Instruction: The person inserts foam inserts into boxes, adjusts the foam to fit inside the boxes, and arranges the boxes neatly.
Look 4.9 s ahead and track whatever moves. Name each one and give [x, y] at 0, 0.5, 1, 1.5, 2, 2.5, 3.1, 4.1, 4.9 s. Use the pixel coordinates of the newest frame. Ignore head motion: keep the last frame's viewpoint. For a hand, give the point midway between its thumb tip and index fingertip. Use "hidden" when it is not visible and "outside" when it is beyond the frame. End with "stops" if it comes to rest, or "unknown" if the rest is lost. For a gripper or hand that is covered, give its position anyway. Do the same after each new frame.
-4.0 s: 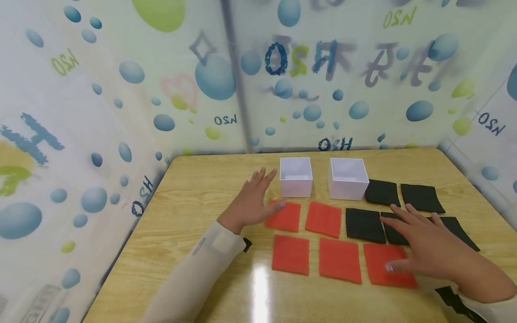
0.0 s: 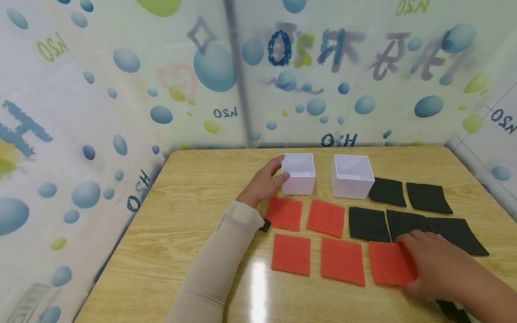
red foam square: [393, 264] [388, 253] [384, 243] [381, 236] [372, 228] [360, 214] [341, 190] [310, 167] [302, 162]
right hand: [391, 268] [387, 255] [383, 243] [379, 233] [371, 226] [360, 212] [342, 188] [311, 167] [302, 159]

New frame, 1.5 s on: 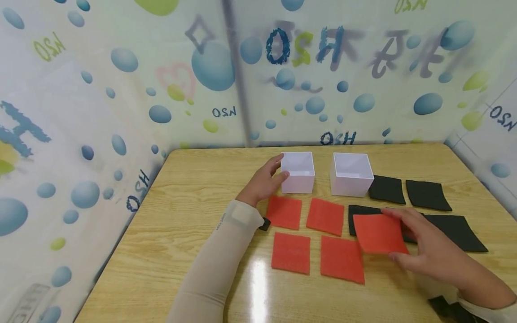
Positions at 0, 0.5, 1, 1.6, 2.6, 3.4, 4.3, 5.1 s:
red foam square: [380, 234] [371, 226] [359, 212] [340, 188] [309, 166] [301, 160] [297, 162] [297, 162]
right hand: [378, 232] [370, 224] [359, 210] [341, 187] [310, 166] [301, 158] [296, 160] [293, 159]

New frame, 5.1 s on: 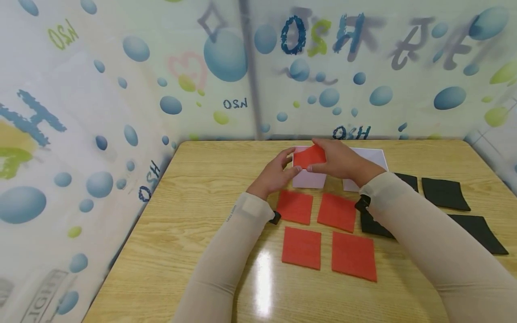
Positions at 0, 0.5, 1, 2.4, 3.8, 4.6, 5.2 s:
right hand: [306, 154] [311, 161] [309, 177] [305, 180] [301, 183] [309, 179] [331, 208]

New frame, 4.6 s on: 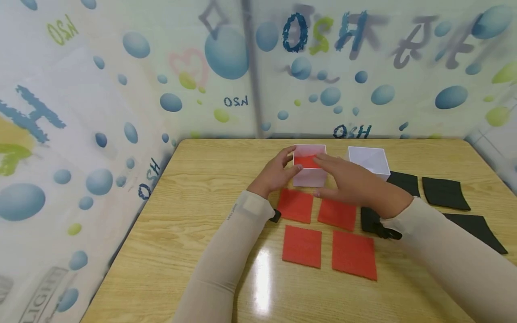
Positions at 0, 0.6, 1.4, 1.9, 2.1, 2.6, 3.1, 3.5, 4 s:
right hand: [310, 178] [332, 207] [360, 235] [360, 247] [359, 251] [356, 258] [357, 258] [357, 261] [357, 264]

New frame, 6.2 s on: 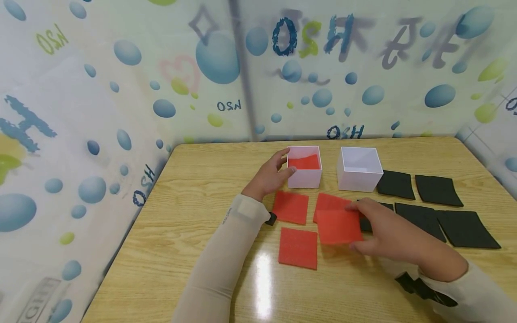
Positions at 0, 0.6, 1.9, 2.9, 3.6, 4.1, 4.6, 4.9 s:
red foam square: [339, 227] [338, 209] [315, 163] [307, 156] [304, 156] stops
right hand: [341, 227] [341, 209] [322, 164] [312, 154] [306, 153] [303, 155] [301, 164] [300, 174]

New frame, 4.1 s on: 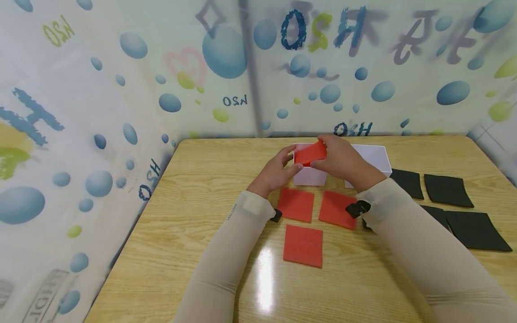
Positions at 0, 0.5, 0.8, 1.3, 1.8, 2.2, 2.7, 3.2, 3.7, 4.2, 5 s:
right hand: [310, 152] [308, 162] [307, 172] [306, 177] [306, 179] [306, 178] [308, 178] [306, 178] [306, 180] [303, 174] [306, 190]

